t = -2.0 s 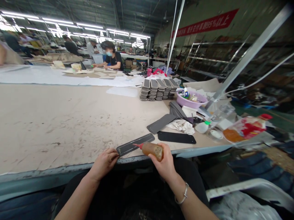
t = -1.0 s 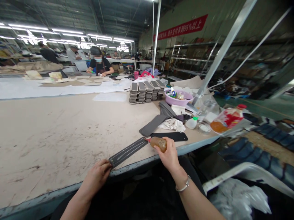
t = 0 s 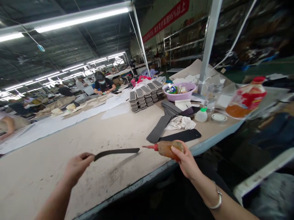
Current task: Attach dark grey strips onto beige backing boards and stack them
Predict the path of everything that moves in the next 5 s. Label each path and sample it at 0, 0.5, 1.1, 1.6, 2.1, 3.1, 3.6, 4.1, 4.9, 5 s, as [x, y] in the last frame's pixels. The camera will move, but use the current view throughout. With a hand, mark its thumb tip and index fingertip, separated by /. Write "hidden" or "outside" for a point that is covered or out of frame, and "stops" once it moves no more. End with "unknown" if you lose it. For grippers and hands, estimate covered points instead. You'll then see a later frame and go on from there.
amber glue bottle with red nozzle: [168, 150] [170, 147] [171, 144] [171, 144] [171, 144] [170, 145] [170, 145] [171, 144] [174, 143] [174, 143]
dark grey strip: [117, 151] [110, 116] [127, 122] [127, 120] [126, 123] stops
left hand: [93, 155]/[93, 157] [108, 120]/[104, 123] [129, 129]/[128, 130] [130, 128]/[128, 127] [129, 130]/[127, 132] [128, 131]/[125, 131] [127, 129]/[124, 128] unknown
right hand: [174, 147]/[175, 143] [176, 143]/[175, 140] [178, 141]/[177, 138] [178, 141]/[177, 138] [178, 141]/[177, 138] [177, 143]/[176, 139] [177, 142]/[176, 138] [178, 142]/[176, 138] [181, 141]/[178, 139] [181, 141]/[179, 140]

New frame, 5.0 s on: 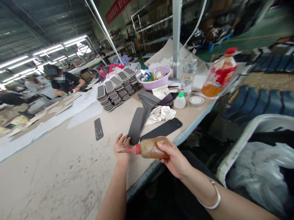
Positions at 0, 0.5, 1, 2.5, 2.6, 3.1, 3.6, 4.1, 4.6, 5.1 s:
amber glue bottle with red nozzle: [152, 148] [152, 150] [130, 178] [102, 210] [107, 203] [128, 166] [108, 204] outside [124, 188] [124, 183]
dark grey strip: [136, 125] [109, 185] [92, 204] [81, 211] [82, 210] [89, 205] [84, 209] [82, 211] [88, 206] [89, 203]
left hand: [129, 137]/[128, 136] [100, 190]/[101, 186] [89, 202]/[92, 195] outside/[96, 219] outside/[96, 219] outside/[97, 217] outside/[96, 218] outside/[96, 219] outside/[96, 218] outside/[97, 218]
right hand: [160, 144]/[158, 141] [158, 147]/[156, 143] [132, 182]/[137, 162] [106, 216]/[104, 198] [110, 209]/[108, 192] [129, 171]/[131, 158] [112, 209]/[112, 190] outside/[103, 206] [127, 193]/[126, 178] [127, 188]/[128, 171]

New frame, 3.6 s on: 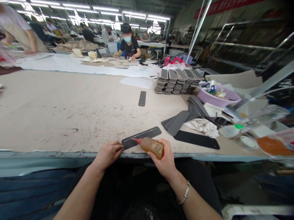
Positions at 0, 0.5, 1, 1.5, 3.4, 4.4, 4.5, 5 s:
amber glue bottle with red nozzle: [151, 147] [143, 151] [164, 147] [166, 144] [184, 142] [182, 141] [183, 141] [185, 141]
dark grey strip: [141, 137] [142, 136] [141, 137] [140, 136] hidden [135, 98] stops
right hand: [152, 152]/[159, 141] [143, 157]/[149, 145] [164, 152]/[170, 143] [166, 149]/[175, 140] [191, 143]/[191, 138] [188, 142]/[188, 138] [188, 142]/[188, 138] [191, 142]/[191, 138]

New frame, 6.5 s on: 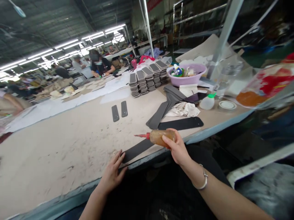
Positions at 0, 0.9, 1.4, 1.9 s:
amber glue bottle with red nozzle: [161, 137] [134, 158] [158, 140] [147, 148]
dark grey strip: [137, 150] [138, 144] [137, 147] [137, 146]
left hand: [125, 167]/[125, 155] [122, 165]/[126, 162] stops
right hand: [165, 137]/[168, 131] [135, 164]/[136, 151] [158, 143]/[162, 134] [148, 153]/[152, 141]

